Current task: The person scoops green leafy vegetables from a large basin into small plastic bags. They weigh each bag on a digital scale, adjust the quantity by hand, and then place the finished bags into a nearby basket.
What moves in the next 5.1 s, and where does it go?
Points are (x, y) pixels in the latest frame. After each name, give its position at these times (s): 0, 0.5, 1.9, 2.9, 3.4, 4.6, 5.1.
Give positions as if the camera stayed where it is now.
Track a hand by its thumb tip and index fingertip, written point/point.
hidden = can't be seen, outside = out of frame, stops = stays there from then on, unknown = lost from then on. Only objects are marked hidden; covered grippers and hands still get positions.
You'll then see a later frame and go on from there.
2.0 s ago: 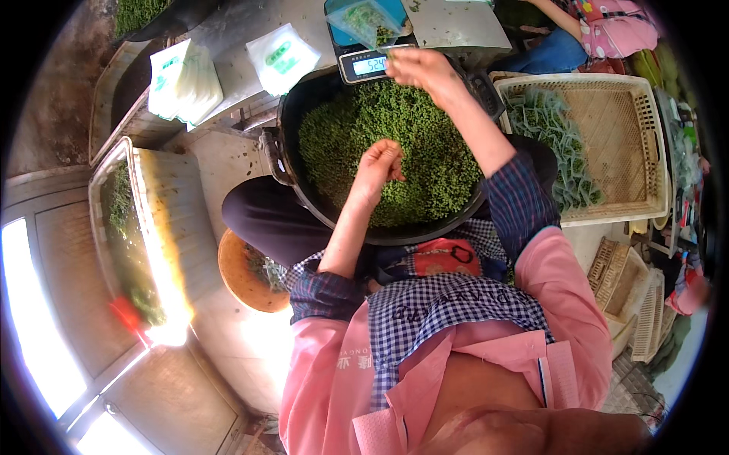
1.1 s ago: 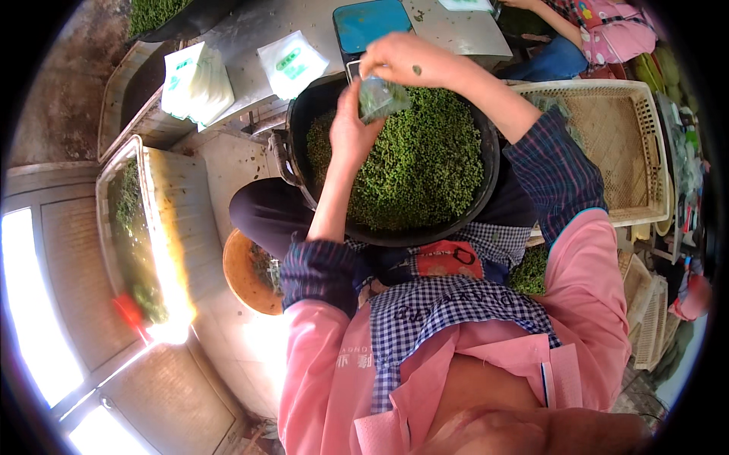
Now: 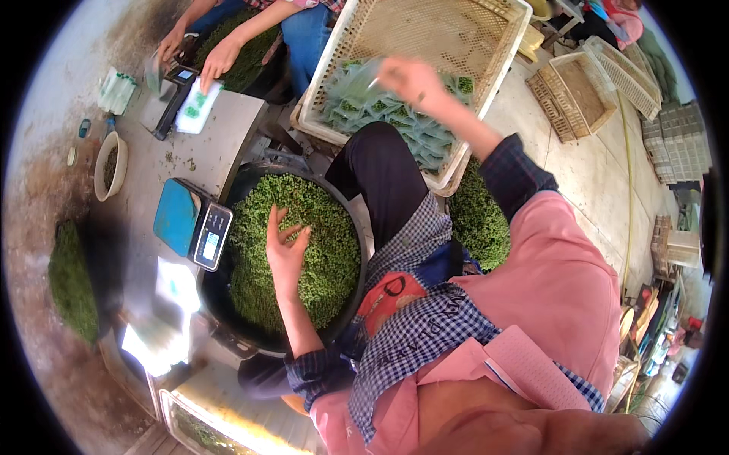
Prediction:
small clear plastic bag: hidden hidden (254, 242) (250, 300) (270, 254) (277, 242) (270, 253)
handful of green sprigs: hidden hidden hidden (270, 258) (275, 249) (277, 246) (295, 239)
left hand: (310, 228)/(277, 203) (208, 290)/(213, 297) (239, 277)/(234, 267) (250, 319)/(240, 312) (281, 265)/(275, 257) (272, 255)/(269, 244) (283, 257)/(281, 245)
right hand: (381, 84)/(383, 81) (406, 87)/(405, 82) (264, 216)/(265, 223) (274, 272)/(267, 264) (265, 221)/(259, 236) (289, 255)/(265, 238) (302, 246)/(287, 234)

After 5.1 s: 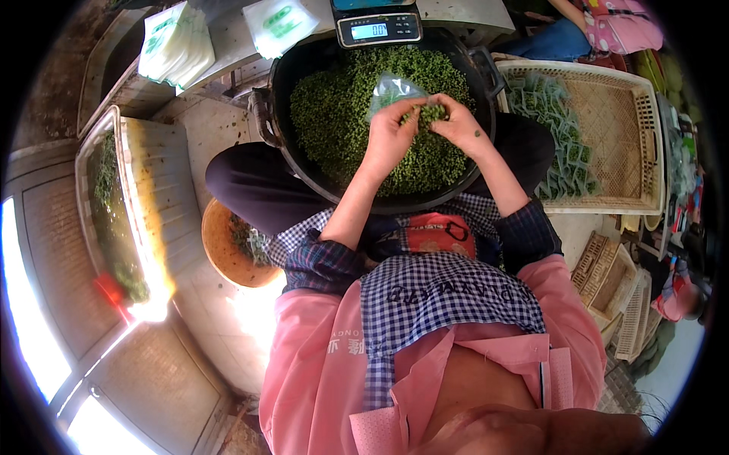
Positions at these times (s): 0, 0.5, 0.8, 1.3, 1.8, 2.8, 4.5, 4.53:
small clear plastic bag: (394, 96) (409, 96) (423, 101) (421, 98) (429, 97) outside stops
left hand: (418, 111)/(427, 102) (408, 93)/(414, 88) (410, 95)/(420, 90) (408, 95)/(413, 88) (420, 94)/(425, 92) (365, 75)/(371, 71) (378, 97)/(380, 89) (376, 98)/(377, 89)
right hand: (428, 123)/(426, 102) (428, 118)/(424, 96) (428, 115)/(432, 91) (432, 106)/(432, 91) (421, 102)/(421, 79) (406, 130)/(407, 120) (413, 93)/(418, 87) (414, 80)/(419, 73)

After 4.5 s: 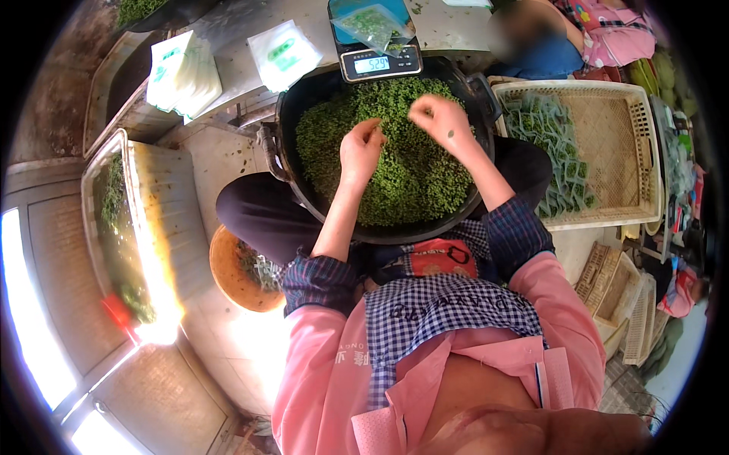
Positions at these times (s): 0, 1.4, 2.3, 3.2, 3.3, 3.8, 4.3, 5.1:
small clear plastic bag: (371, 25) (452, 135) hidden hidden hidden hidden hidden hidden
small clear plastic bag: hidden hidden (280, 50) (362, 78) (387, 111) (405, 122) (345, 135) (391, 137)
left hand: (378, 130)/(378, 121) (458, 160)/(458, 126) (289, 77)/(273, 79) (360, 101)/(359, 95) (374, 116)/(375, 106) (382, 133)/(388, 127) (339, 147)/(336, 130) (393, 144)/(393, 130)
right hand: (413, 112)/(418, 105) (480, 155)/(494, 133) (553, 143)/(556, 138) (398, 110)/(391, 98) (411, 109)/(394, 103) (430, 109)/(423, 114) (385, 198)/(377, 163) (449, 105)/(423, 96)

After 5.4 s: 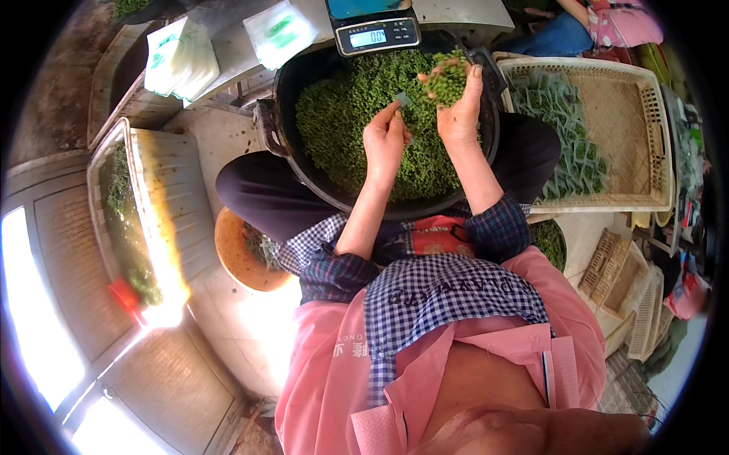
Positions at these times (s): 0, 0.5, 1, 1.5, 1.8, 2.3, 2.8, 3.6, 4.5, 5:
small clear plastic bag: (402, 102) (394, 108) (393, 107) (400, 97) (399, 102) (403, 105) (407, 103) (399, 109) (407, 59) outside
handful of green sprigs: (447, 80) (416, 114) (411, 112) hidden hidden hidden hidden hidden hidden hidden
handful of green sprigs: hidden hidden hidden hidden hidden (424, 94) (415, 98) (407, 100) hidden hidden
left hand: (396, 113)/(399, 103) (403, 120)/(406, 108) (399, 112)/(402, 103) (384, 88)/(386, 79) (383, 89)/(386, 83) (390, 98)/(393, 88) (396, 104)/(402, 95) (386, 102)/(390, 93) (393, 37)/(393, 31) (347, 38)/(340, 27)
right hand: (472, 68)/(446, 67) (418, 119)/(425, 102) (419, 120)/(423, 107) (429, 114)/(429, 97) (401, 146)/(403, 134) (427, 100)/(426, 85) (407, 110)/(411, 89) (416, 108)/(415, 96) (431, 68)/(431, 56) (417, 90)/(415, 88)

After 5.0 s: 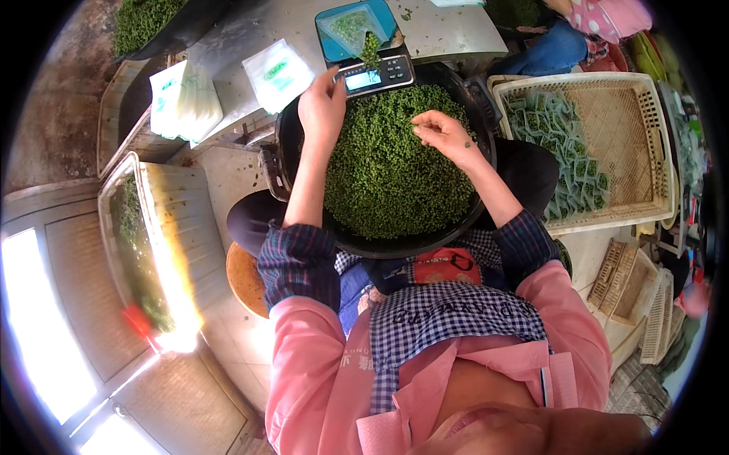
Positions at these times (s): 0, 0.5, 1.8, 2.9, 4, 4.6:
left hand: (344, 81)/(336, 69) (346, 100)/(341, 93) (366, 109)/(362, 97) (395, 136)/(394, 124) (400, 156)/(399, 147) (387, 126)/(383, 122)
right hand: (414, 129)/(413, 125) (393, 117)/(392, 105) (384, 78)/(380, 57) (405, 132)/(410, 128) (382, 42)/(390, 40) (388, 109)/(392, 109)

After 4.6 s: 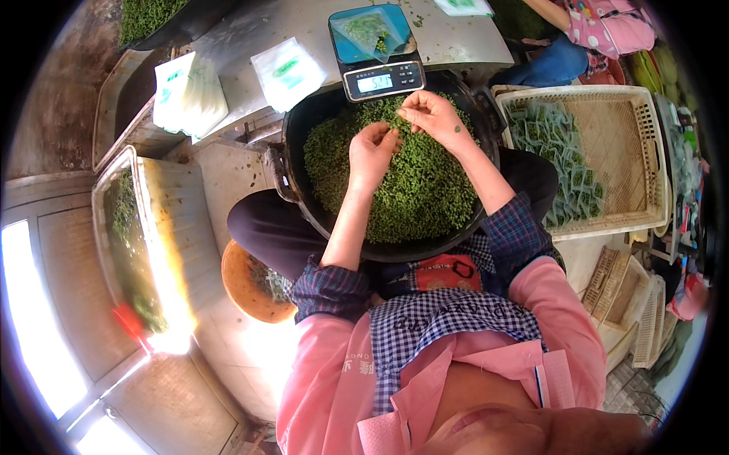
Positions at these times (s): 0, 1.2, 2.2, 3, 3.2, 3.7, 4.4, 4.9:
small clear plastic bag: (369, 32) (369, 32) (369, 32) (417, 127) (434, 139) (500, 154) hidden hidden
left hand: (395, 131)/(391, 126) (385, 146)/(386, 145) (375, 179)/(376, 164) (422, 147)/(412, 111) (437, 160)/(433, 122) (491, 175)/(493, 128) (293, 103)/(286, 115) (302, 97)/(298, 97)
right hand: (398, 114)/(401, 114) (386, 138)/(378, 134) (413, 122)/(412, 112) (439, 161)/(440, 139) (457, 175)/(459, 153) (532, 158)/(539, 149) (561, 140)/(564, 135) (450, 125)/(451, 120)

